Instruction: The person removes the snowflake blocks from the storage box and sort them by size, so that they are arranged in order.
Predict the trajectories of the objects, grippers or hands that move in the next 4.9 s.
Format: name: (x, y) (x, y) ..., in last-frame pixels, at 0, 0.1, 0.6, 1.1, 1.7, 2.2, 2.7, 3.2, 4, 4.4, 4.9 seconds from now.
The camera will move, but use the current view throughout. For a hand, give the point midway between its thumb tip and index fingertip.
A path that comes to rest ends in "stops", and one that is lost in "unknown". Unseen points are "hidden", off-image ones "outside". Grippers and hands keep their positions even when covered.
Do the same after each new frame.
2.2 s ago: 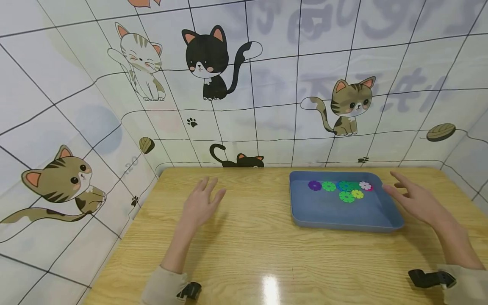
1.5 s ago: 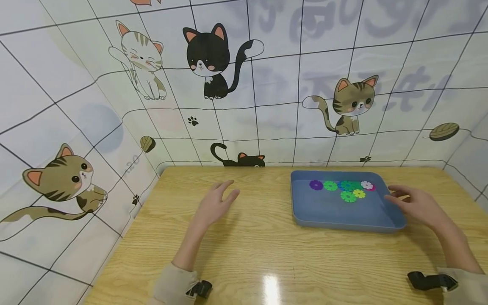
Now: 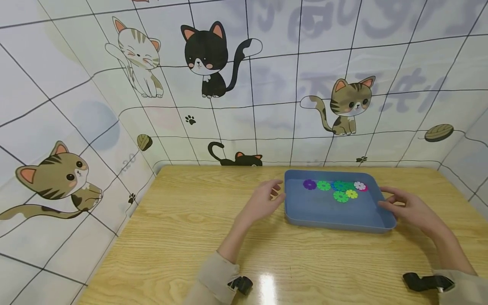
purple snowflake block: (310, 184) (310, 184) (310, 184) (310, 184) (310, 185) (313, 193) (318, 199) (312, 187) (276, 177) (270, 184) (271, 186)
left hand: (287, 189) (290, 189) (306, 187) (314, 187) (316, 185) (317, 193) (321, 198) (314, 186) (278, 175) (271, 182) (271, 185)

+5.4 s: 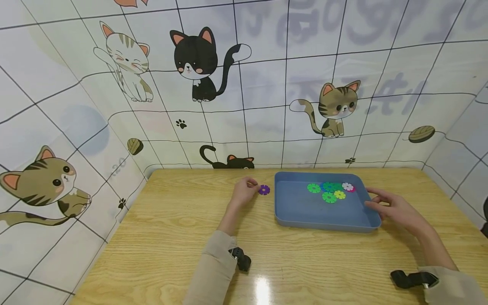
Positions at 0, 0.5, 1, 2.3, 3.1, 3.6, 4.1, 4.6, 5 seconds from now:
light green snowflake block: (313, 188) (313, 188) (313, 188) (313, 188) (310, 195) (306, 196) (297, 182) (274, 174) (255, 180)
left hand: (262, 186) (269, 178) (294, 181) (318, 189) (318, 196) (313, 193) (301, 178) (277, 171) (258, 177)

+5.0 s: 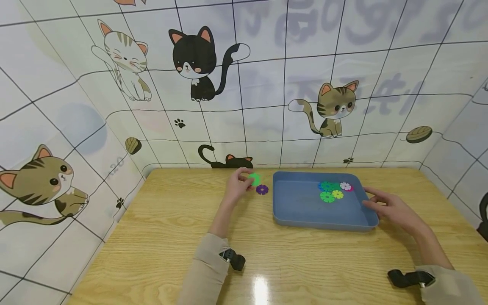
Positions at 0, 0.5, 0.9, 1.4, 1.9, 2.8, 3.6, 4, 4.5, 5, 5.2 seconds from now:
light green snowflake block: (254, 180) (248, 188) stops
light green snowflake block: (327, 197) (327, 197) (327, 197) (327, 197) (327, 197) (327, 197) (329, 200) (328, 203) (318, 199) (297, 184) (282, 179)
left hand: (257, 176) (250, 186) (252, 186) (251, 186) (278, 179) (326, 196) (333, 199) (331, 204) (322, 197) (301, 181) (284, 176)

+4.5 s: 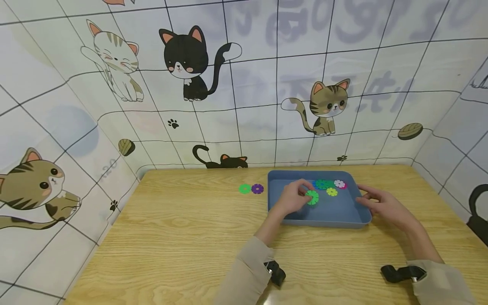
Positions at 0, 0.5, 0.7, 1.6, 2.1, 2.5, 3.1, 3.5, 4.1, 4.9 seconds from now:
light green snowflake block: (312, 197) (291, 182) (276, 178) (230, 186) (232, 187) stops
left hand: (316, 195) (295, 180) (278, 175) (233, 183) (233, 186) (234, 188) (244, 182) (269, 182) (305, 191) (326, 190)

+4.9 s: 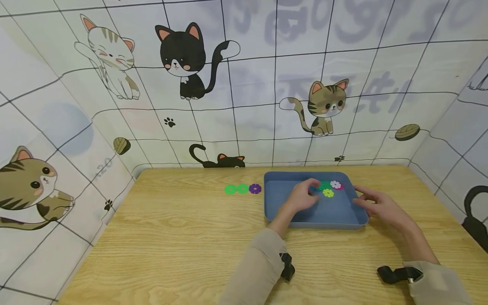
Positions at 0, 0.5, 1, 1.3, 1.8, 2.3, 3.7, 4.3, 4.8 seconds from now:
dark green snowflake block: (318, 187) (318, 189) (316, 193) (315, 194) (312, 195) (302, 187) (228, 180) (213, 188) (216, 189)
left hand: (323, 191) (324, 190) (321, 195) (321, 196) (316, 192) (307, 185) (232, 177) (216, 185) (218, 187)

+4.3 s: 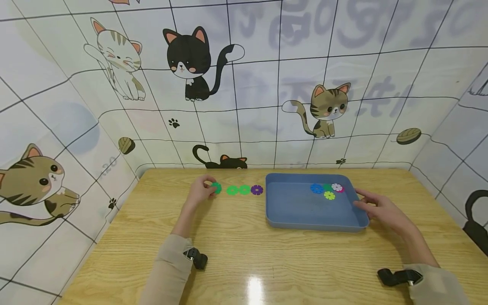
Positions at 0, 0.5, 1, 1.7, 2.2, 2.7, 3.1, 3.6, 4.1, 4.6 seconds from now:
left hand: (219, 186) (220, 187) (222, 188) (228, 184) (259, 181) (288, 188) (304, 193) (317, 194) stops

